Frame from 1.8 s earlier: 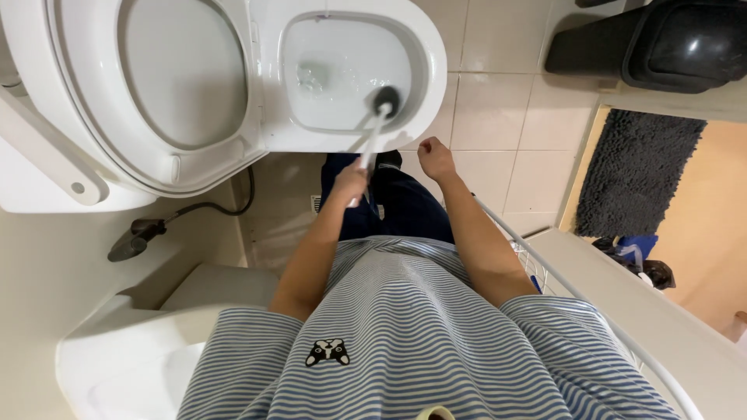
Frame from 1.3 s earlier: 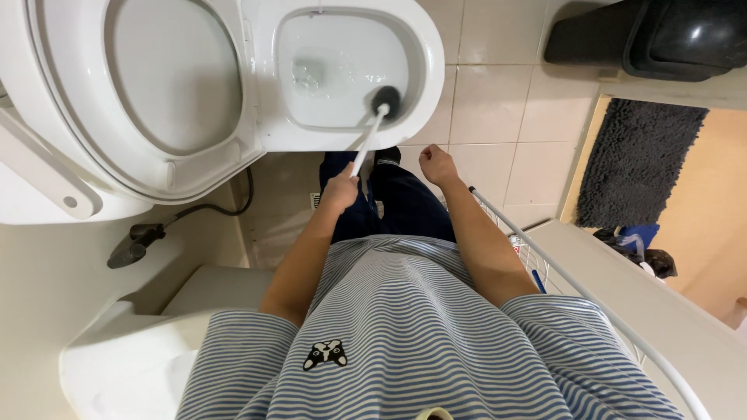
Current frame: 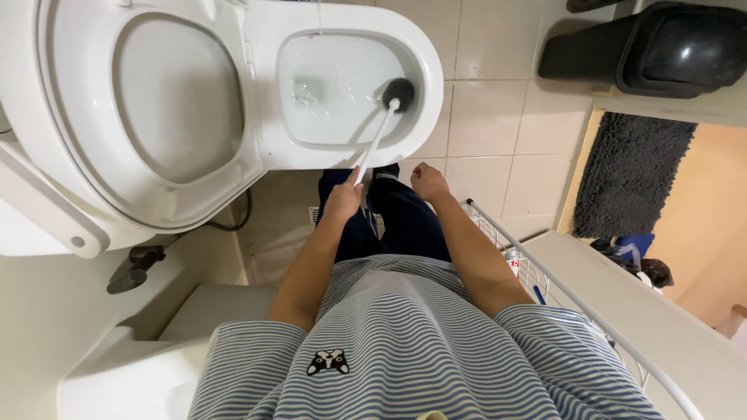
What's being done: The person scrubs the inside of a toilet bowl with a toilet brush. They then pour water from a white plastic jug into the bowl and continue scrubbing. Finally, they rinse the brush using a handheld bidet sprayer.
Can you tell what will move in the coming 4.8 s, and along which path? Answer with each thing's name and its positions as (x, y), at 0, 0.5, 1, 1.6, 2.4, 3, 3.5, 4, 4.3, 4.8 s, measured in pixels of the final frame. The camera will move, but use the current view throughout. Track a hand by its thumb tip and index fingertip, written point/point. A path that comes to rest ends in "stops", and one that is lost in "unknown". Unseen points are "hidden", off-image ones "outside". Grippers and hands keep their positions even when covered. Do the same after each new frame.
toilet brush with white handle and black head: (381, 131) (336, 105) (348, 160) (283, 181) (299, 202) (379, 187) (415, 142) (405, 136) stops
white plastic jug with long handle: (33, 196) (33, 196) (33, 196) outside (56, 92) (361, 111) (361, 142) (351, 156) (344, 154) (350, 153)
left hand: (363, 184)/(358, 164) (337, 150)/(330, 150) (285, 196)/(280, 184) (67, 177)/(25, 171) (219, 243)/(188, 228) (379, 221)/(364, 194) (368, 185)/(373, 173) (349, 148)/(357, 132) (352, 157)/(361, 128) (346, 154)/(359, 132)
right hand: (414, 175)/(416, 172) (375, 156)/(375, 163) (336, 173)/(335, 179) (270, 176)/(270, 188) (280, 206)/(286, 212) (359, 189)/(353, 184) (382, 199)/(382, 195) (378, 210)/(387, 204) stops

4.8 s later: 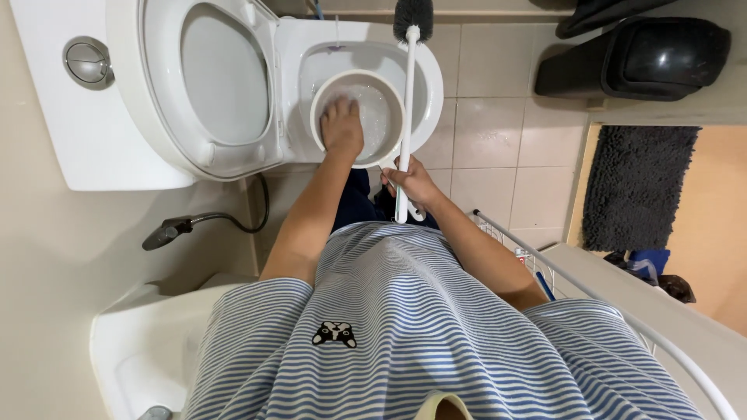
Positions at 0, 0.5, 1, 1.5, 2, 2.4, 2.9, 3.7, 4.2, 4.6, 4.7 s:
toilet brush with white handle and black head: (409, 105) (406, 107) (409, 110) (413, 104) (418, 111) (409, 121) (410, 144) (415, 134) (421, 125) stops
white plastic jug with long handle: (363, 123) (359, 127) (361, 128) (362, 122) (370, 119) (365, 129) (365, 117) (374, 79) (382, 72) (378, 70) (371, 69)
left hand: (360, 134)/(371, 116) (365, 144)/(376, 124) (369, 154)/(383, 135) (375, 139)/(381, 126) (352, 152)/(342, 150) (377, 154)/(388, 163) (370, 143)/(371, 157) (380, 121)/(368, 115) (385, 118)/(376, 110) (379, 118)/(367, 103) (373, 113)/(360, 102)
right hand: (385, 170)/(391, 166) (384, 172)/(389, 165) (387, 173)/(391, 168) (387, 170)/(395, 165) (387, 165)/(388, 163) (381, 176)/(381, 167) (399, 186)/(402, 189) (409, 162)/(414, 170) (420, 158)/(421, 163) (422, 159)/(422, 155) (427, 158)/(427, 150)

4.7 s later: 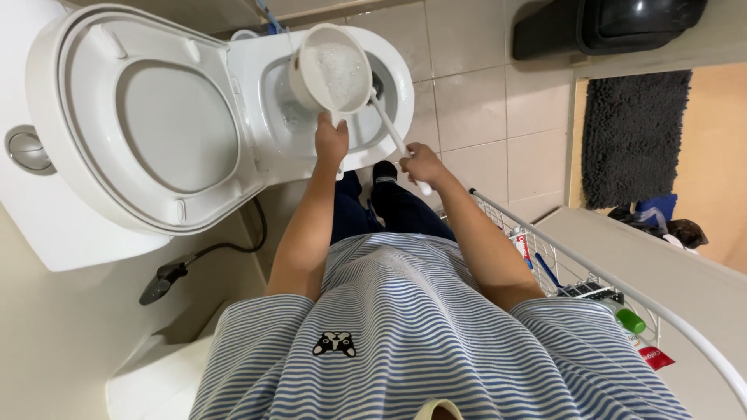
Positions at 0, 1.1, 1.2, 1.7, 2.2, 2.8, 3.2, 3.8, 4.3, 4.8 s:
toilet brush with white handle and black head: (389, 126) (377, 139) (367, 148) (366, 154) (370, 149) (383, 130) (343, 165) (337, 159) (383, 137) (378, 142)
white plastic jug with long handle: (331, 77) (289, 121) (289, 122) (292, 122) (278, 124) (278, 126) (271, 124) (271, 123) (282, 120) (284, 118)
left hand: (342, 122)/(327, 113) (310, 168)/(298, 163) (311, 169)/(299, 164) (315, 167)/(305, 162) (303, 171)/(291, 164) (301, 173)/(285, 167) (298, 171)/(282, 165) (298, 172)/(282, 164) (306, 170)/(287, 162) (306, 168)/(290, 160)
right hand: (403, 162)/(403, 152) (400, 166)/(399, 153) (401, 170)/(395, 156) (397, 173)/(403, 171) (400, 164)/(409, 161) (412, 152)/(419, 146) (373, 180)/(381, 178) (371, 171)/(370, 171) (408, 162)/(418, 152) (405, 161)/(416, 154)

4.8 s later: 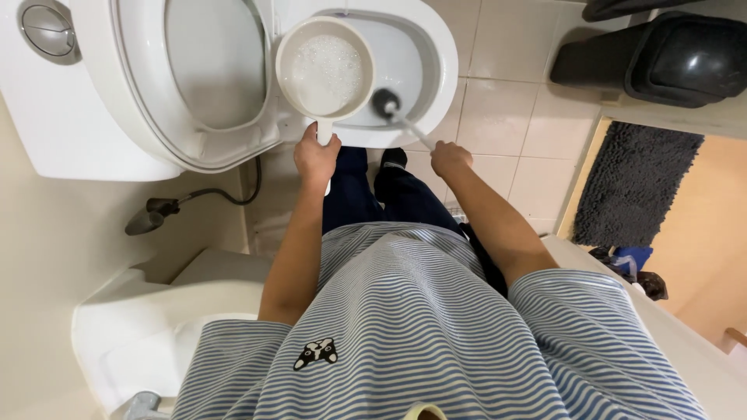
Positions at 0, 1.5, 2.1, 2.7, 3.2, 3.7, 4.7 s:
toilet brush with white handle and black head: (410, 127) (392, 66) (431, 79) (415, 129) (425, 130) (431, 138) (443, 140)
white plastic jug with long handle: (326, 76) (301, 50) (319, 58) (332, 82) (354, 92) (397, 73) (418, 61)
left hand: (336, 135)/(320, 122) (312, 116)/(292, 101) (328, 121)/(309, 106) (340, 139)/(323, 126) (359, 144)/(340, 130) (394, 131)/(382, 107) (408, 127)/(403, 96)
right hand: (433, 154)/(444, 150) (413, 97)/(424, 104) (453, 117)/(466, 125) (445, 157)/(453, 156) (442, 158)/(452, 160) (450, 170)/(457, 176) (459, 170)/(464, 173)

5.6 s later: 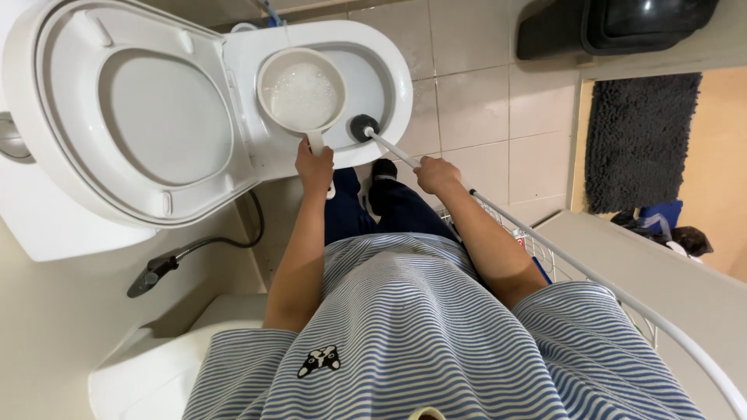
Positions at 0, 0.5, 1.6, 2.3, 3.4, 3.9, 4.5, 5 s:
toilet brush with white handle and black head: (391, 148) (397, 118) (396, 136) (366, 146) (395, 106) (390, 127) (380, 128) (384, 124)
white plastic jug with long handle: (302, 97) (297, 102) (332, 58) (277, 106) (278, 127) (256, 139) (249, 140) (258, 136)
left hand: (327, 147)/(317, 137) (318, 155)/(300, 140) (346, 127)/(330, 102) (307, 156)/(294, 145) (311, 177)/(298, 168) (293, 187)/(279, 177) (286, 188)/(271, 178) (294, 185)/(278, 176)
right hand: (416, 169)/(424, 167) (418, 141)/(426, 139) (420, 161)/(425, 157) (404, 164)/(398, 146) (430, 138)/(427, 115) (417, 154)/(421, 141) (407, 145)/(413, 140) (410, 142)/(422, 136)

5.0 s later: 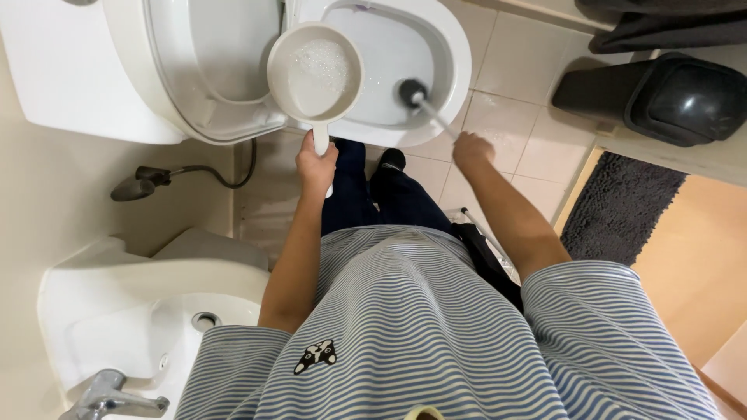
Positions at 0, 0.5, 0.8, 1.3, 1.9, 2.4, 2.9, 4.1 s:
toilet brush with white handle and black head: (435, 117) (451, 96) (416, 101) (408, 108) (402, 97) (404, 90) (391, 97) (342, 146)
white plastic jug with long handle: (315, 79) (323, 84) (332, 88) (358, 79) (357, 76) (353, 95) (342, 108) (298, 107)
left hand: (332, 143)/(317, 128) (337, 148)/(325, 133) (345, 147)/(333, 136) (362, 135)/(363, 141) (362, 136)/(369, 140) (365, 156)/(364, 150) (335, 157)/(325, 155) (182, 183)/(173, 201)
right hand: (454, 144)/(465, 143) (467, 128)/(475, 124) (413, 132)/(413, 142) (372, 139)/(368, 142) (375, 145)/(375, 147) (366, 129)/(364, 133) (355, 139)/(351, 143) (306, 137)/(288, 144)

